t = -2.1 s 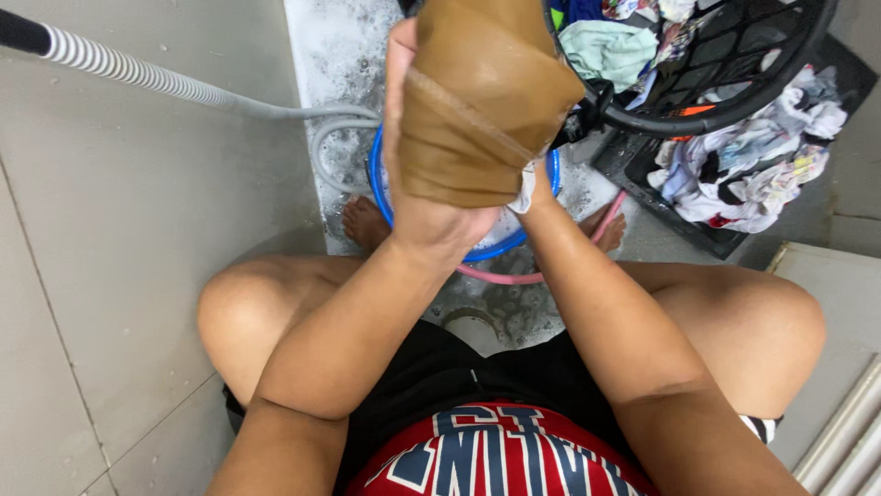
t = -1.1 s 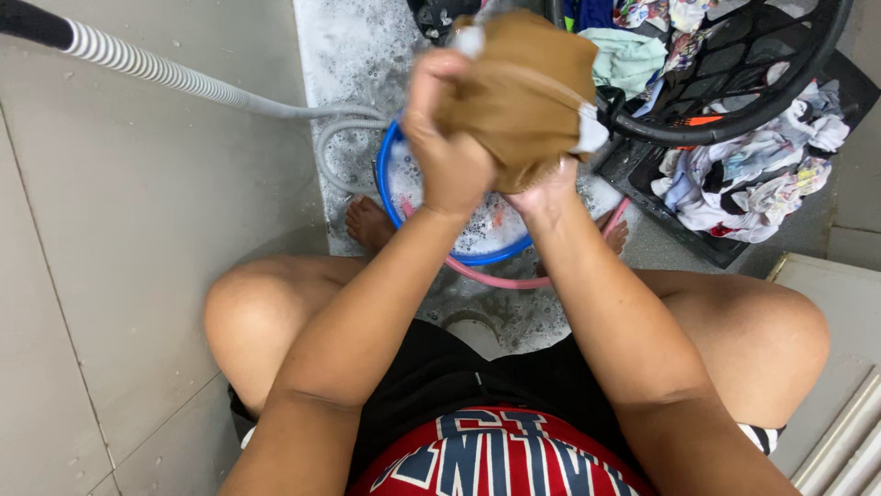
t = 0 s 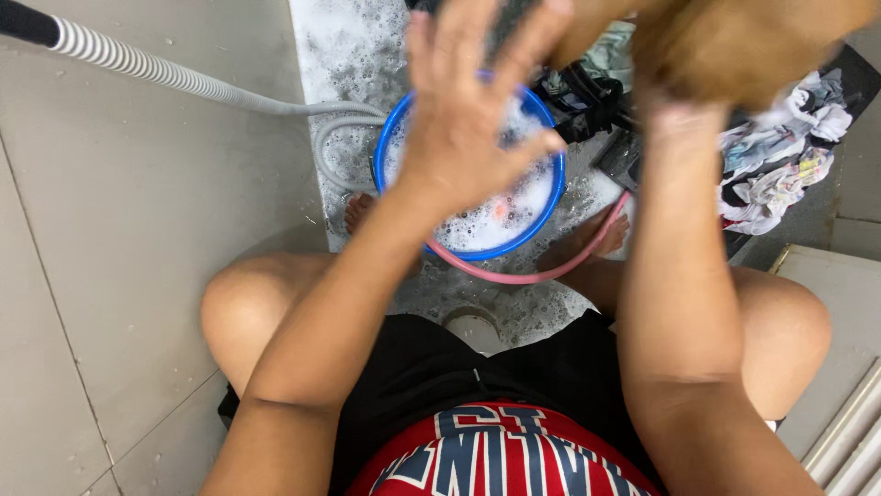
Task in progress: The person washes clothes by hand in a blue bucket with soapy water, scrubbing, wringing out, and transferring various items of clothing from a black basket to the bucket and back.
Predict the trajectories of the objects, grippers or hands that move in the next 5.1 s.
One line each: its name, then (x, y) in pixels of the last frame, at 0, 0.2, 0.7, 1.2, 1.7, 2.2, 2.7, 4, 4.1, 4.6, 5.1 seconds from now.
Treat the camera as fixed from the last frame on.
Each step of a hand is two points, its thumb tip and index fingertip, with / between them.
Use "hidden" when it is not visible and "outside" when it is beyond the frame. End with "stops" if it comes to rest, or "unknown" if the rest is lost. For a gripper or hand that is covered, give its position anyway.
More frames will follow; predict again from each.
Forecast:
brown garment with white pockets: (736, 41) (733, 20) (660, 34) stops
black garment with white pockets: hidden hidden (456, 160) (477, 189) (651, 109) (486, 129) (469, 212) (465, 64) (478, 75) (559, 61) (491, 62)
left hand: (548, 144)/(541, 30) (468, 131)/(458, 71) (443, 211)/(445, 205) (511, 149)/(509, 93) (527, 152)/(512, 65) (467, 132)/(463, 114) (448, 216)/(447, 209) (441, 54)/outside (475, 67)/outside (471, 88)/(487, 64) (484, 78)/(422, 38)
right hand: (728, 13)/(700, 3) (720, 24)/(706, 19) (490, 190)/(485, 141) (494, 189)/(484, 130) (578, 181)/(574, 127) (525, 176)/(526, 124) (480, 210)/(485, 194) (538, 135)/(595, 6) (493, 160)/(513, 64) (620, 51)/(598, 26) (605, 83)/(511, 41)

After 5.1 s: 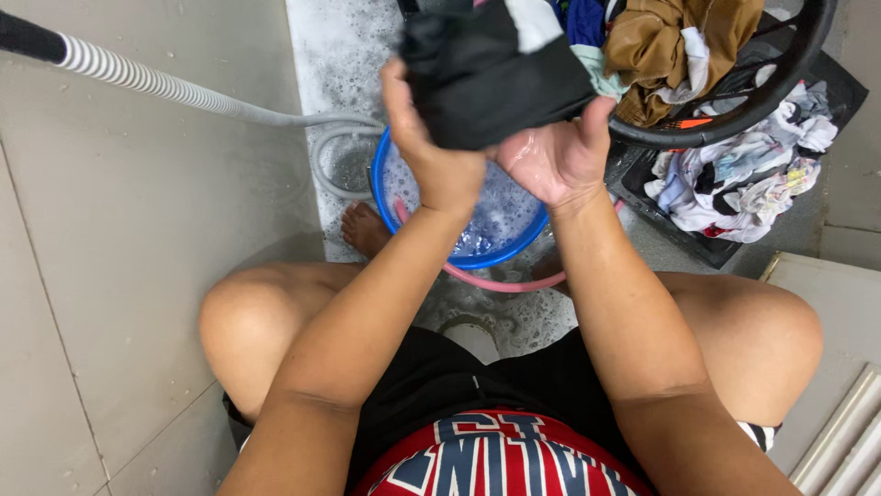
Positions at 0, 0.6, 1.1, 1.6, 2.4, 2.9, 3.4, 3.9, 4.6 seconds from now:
black garment with white pockets: (493, 76) (503, 183) (507, 148) (665, 39) (658, 34) stops
black and gray item with buckled strap: (568, 140) (568, 140) (568, 140) (568, 140) (619, 50) (596, 58) stops
left hand: (487, 92)/(426, 53) (551, 259)/(570, 255) (540, 230)/(543, 229) (455, 177)/(455, 134) (443, 208)/(444, 208) (437, 208)/(438, 204) (478, 134)/(479, 125) (450, 167)/(446, 151) (440, 164)/(443, 162)
right hand: (605, 97)/(513, 56) (496, 188)/(477, 172) (506, 143)/(512, 114) (573, 83)/(594, 47) (671, 77)/(675, 58) (675, 22)/(680, 25) (492, 204)/(486, 172) (457, 211)/(453, 189) (445, 233)/(446, 223)

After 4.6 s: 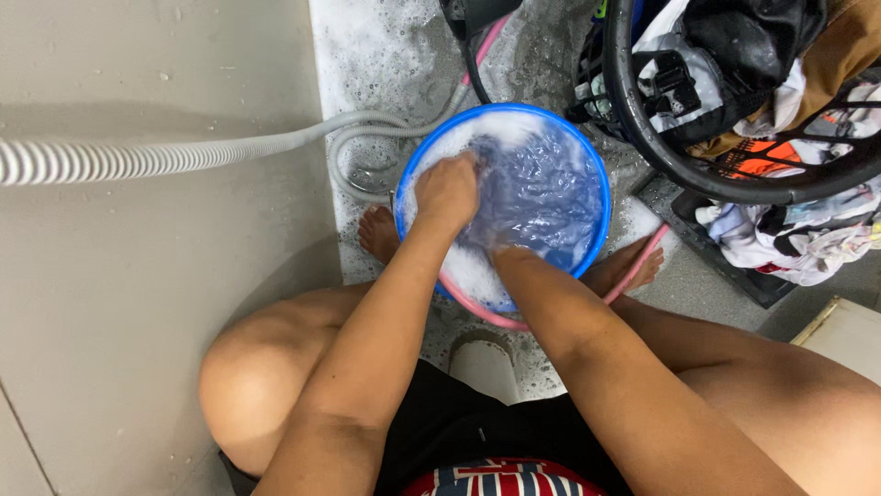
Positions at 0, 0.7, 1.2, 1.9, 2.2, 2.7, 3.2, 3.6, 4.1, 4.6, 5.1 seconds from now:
white and orange garment: hidden (572, 189) (526, 193) (536, 185) (543, 177) (555, 198) (547, 184) (532, 173) (536, 213) (783, 77) (785, 87)
left hand: (465, 175)/(468, 172) (571, 248)/(576, 212) (518, 215)/(495, 171) (516, 180)/(495, 145) (548, 177)/(537, 140) (589, 234)/(604, 208) (548, 199)/(539, 146) (541, 173)/(540, 136) (574, 224)/(558, 215) (533, 126)/(475, 50) (431, 160)/(400, 111)
right hand: (462, 236)/(463, 223) (603, 154)/(554, 160) (534, 200)/(572, 142) (558, 182)/(526, 157) (583, 161)/(547, 145) (576, 157)/(545, 156) (569, 147)/(568, 125) (578, 145)/(551, 113) (561, 156)/(531, 156) outside/(865, 22) (476, 308)/(473, 262)

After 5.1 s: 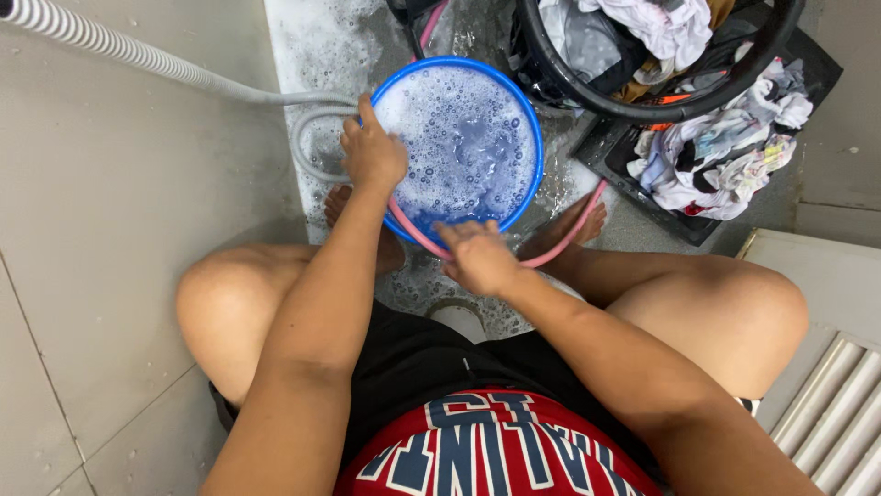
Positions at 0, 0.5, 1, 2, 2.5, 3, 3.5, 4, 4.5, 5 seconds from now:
pink hose: (482, 265) (514, 186) (554, 182) (449, 190) (600, 112) (524, 101) (521, 109) (741, 44) (650, 56) (537, 110)
left hand: (395, 137)/(363, 94) (383, 127)/(362, 106) (382, 129)/(359, 107) (391, 120)/(362, 111) (386, 123)/(363, 115) (385, 113)/(365, 107) (520, 97)/(503, 37) (488, 119)/(475, 82) (484, 135)/(474, 101) (476, 122)/(459, 92)
right hand: (447, 266)/(440, 223) (501, 203)/(505, 200) (563, 209)/(570, 209) (449, 212)/(456, 191) (592, 152)/(598, 145) (529, 133)/(521, 116) (537, 127)/(537, 116) (725, 80)/(729, 68) (631, 58)/(642, 32) (545, 111)/(548, 102)

